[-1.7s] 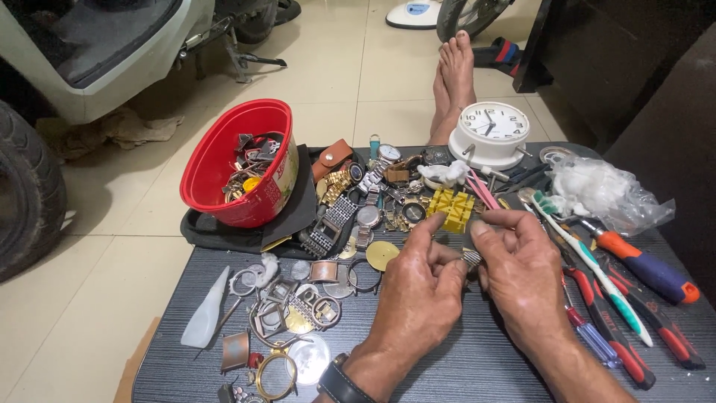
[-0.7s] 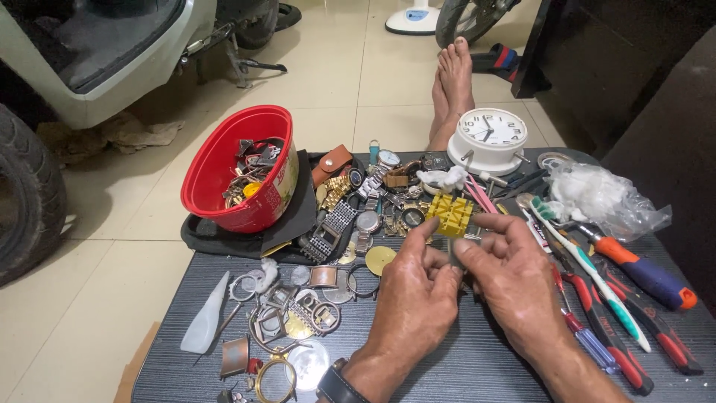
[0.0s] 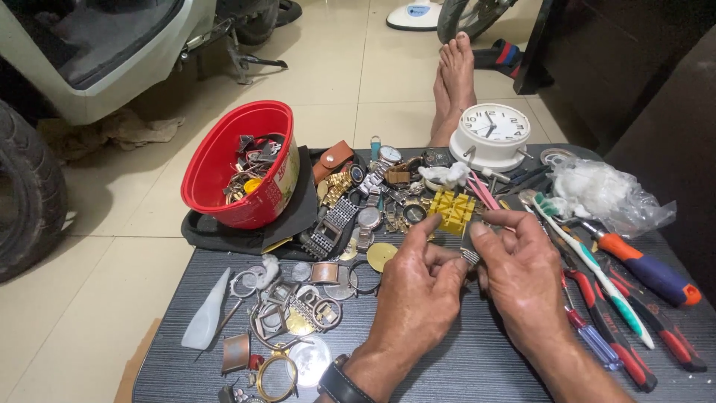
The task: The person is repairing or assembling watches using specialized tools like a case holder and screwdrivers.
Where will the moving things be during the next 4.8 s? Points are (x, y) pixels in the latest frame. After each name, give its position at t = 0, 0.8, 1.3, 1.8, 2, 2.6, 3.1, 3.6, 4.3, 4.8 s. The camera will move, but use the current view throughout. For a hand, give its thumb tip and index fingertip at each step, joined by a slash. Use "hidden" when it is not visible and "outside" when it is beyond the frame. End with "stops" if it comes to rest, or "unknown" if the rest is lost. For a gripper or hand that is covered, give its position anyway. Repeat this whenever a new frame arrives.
silver metal watch band: (470, 256) (461, 257) (462, 256) (457, 263) (461, 257) (462, 257) (460, 257) (471, 235) (461, 258) (462, 261)
small dark piece of sandpaper: (468, 238) hidden hidden (463, 262) hidden hidden hidden hidden hidden hidden
right hand: (476, 236)/(482, 217) (468, 243)/(478, 217) (468, 244)/(484, 218) (463, 250)/(463, 236) (470, 241)/(477, 223) (470, 239)/(475, 221) (468, 244)/(475, 222) stops

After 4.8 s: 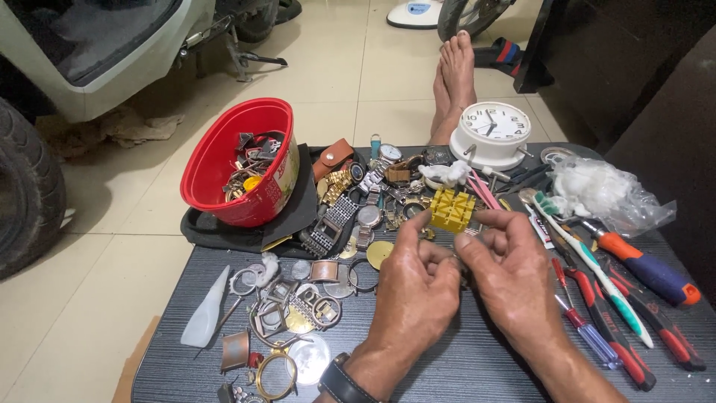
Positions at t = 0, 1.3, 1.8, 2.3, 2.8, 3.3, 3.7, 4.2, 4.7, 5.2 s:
silver metal watch band: (461, 260) (458, 260) (466, 259) (469, 259) (478, 238) (482, 237) (480, 236) (466, 257) (473, 237) (466, 256)
small dark piece of sandpaper: hidden hidden hidden (468, 241) hidden hidden hidden (471, 244) (463, 265) (470, 247)
right hand: (464, 244)/(478, 216) (461, 244)/(459, 228) (469, 238)/(480, 216) (475, 233)/(481, 217) (464, 245)/(478, 215) (463, 244)/(478, 217) (465, 244)/(480, 216) (476, 235)/(486, 217) (466, 250)/(469, 218) (475, 234)/(478, 222)

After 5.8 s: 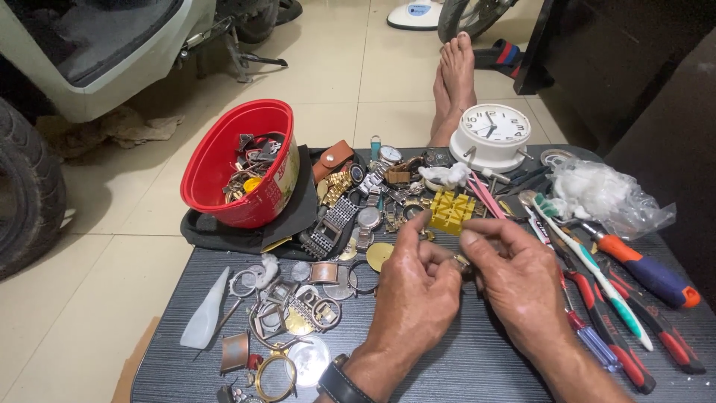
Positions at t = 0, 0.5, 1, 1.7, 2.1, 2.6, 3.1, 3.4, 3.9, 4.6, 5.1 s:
silver metal watch band: (461, 261) (461, 260) (466, 260) (460, 257) (459, 260) (477, 240) (455, 254) (451, 255) (458, 272) (460, 261) (460, 265)
small dark piece of sandpaper: hidden hidden hidden hidden hidden hidden (467, 267) (478, 257) (460, 256) (473, 266) hidden
left hand: (447, 269)/(424, 212) (447, 271)/(423, 213) (450, 270)/(430, 213) (449, 265)/(427, 213) (446, 268)/(425, 213) (445, 266)/(424, 213) (441, 264)/(422, 214) (437, 263)/(418, 215) (446, 262)/(435, 211) (447, 262)/(436, 214) (451, 255)/(435, 210)
right hand: (466, 246)/(462, 231) (468, 249)/(477, 220) (472, 238)/(477, 222) (467, 242)/(474, 235) (467, 245)/(481, 220) (464, 249)/(477, 221) (468, 246)/(482, 225) (480, 239)/(491, 223) (462, 237)/(465, 242) (469, 243)/(481, 221) (463, 241)/(470, 221)

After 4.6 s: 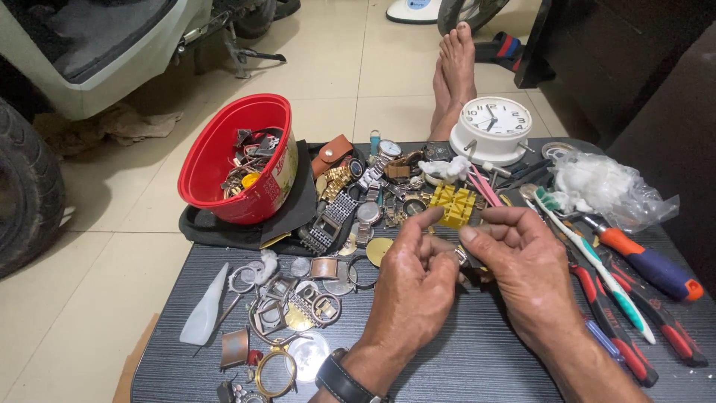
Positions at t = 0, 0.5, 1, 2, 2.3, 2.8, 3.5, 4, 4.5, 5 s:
silver metal watch band: (460, 256) (460, 261) (464, 250) (472, 229) (465, 253) (463, 254) (462, 252) (462, 249) (473, 232) (470, 256)
right hand: (469, 238)/(481, 216) (463, 236)/(470, 216) (459, 239)/(454, 232) (461, 245)/(471, 215) (467, 237)/(465, 224) (465, 245)/(472, 215) (468, 242)/(464, 223) (473, 239)/(480, 212) (460, 245)/(478, 210) (474, 231)/(478, 216)

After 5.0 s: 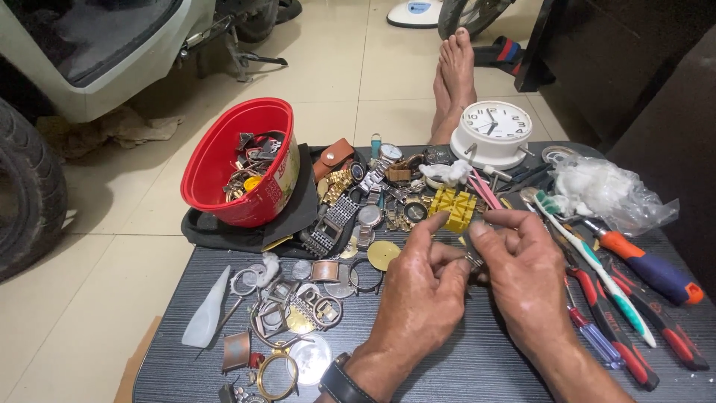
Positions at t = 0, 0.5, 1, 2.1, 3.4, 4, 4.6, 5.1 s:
silver metal watch band: (472, 259) (470, 259) (480, 234) (471, 256) (467, 256) (474, 260) (462, 247) (460, 251)
left hand: (458, 269)/(444, 213) (458, 268)/(445, 215) (451, 268)/(438, 212) (457, 265)/(439, 215) (453, 265)/(439, 214) (459, 269)/(448, 216) (450, 259)/(456, 234) (450, 260)/(449, 234)
right hand: (476, 234)/(480, 219) (473, 235)/(485, 219) (466, 246)/(481, 215) (475, 233)/(478, 220) (471, 238)/(479, 217) (477, 232)/(486, 220) (472, 235)/(478, 216) (466, 243)/(474, 216)

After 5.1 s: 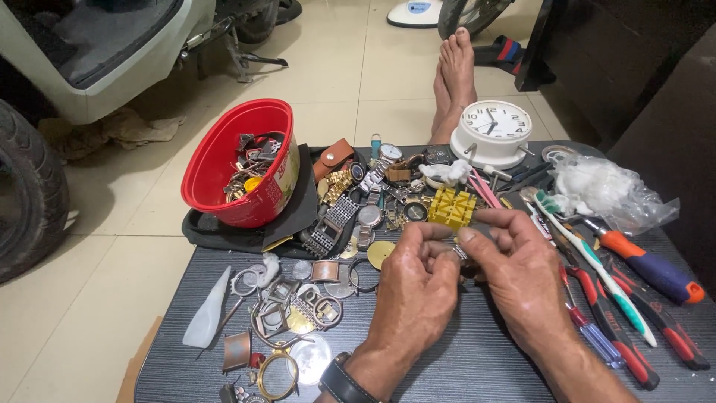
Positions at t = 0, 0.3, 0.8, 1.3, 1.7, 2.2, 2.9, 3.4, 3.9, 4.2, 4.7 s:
left hand: (449, 260)/(449, 234) (454, 263)/(446, 225) (457, 268)/(448, 222) (458, 268)/(448, 223) (458, 268)/(449, 223) (461, 272)/(453, 225) (459, 259)/(442, 218) (451, 252)/(462, 248) (463, 261)/(463, 248) (487, 273)/(469, 249) (457, 258)/(459, 246)
right hand: (466, 244)/(475, 217) (465, 241)/(474, 219) (464, 245)/(472, 226) (471, 242)/(483, 221) (468, 245)/(475, 225) (476, 236)/(489, 220) (474, 238)/(479, 222) (470, 243)/(475, 221) (473, 240)/(481, 223) (484, 231)/(494, 218) (475, 236)/(482, 223)

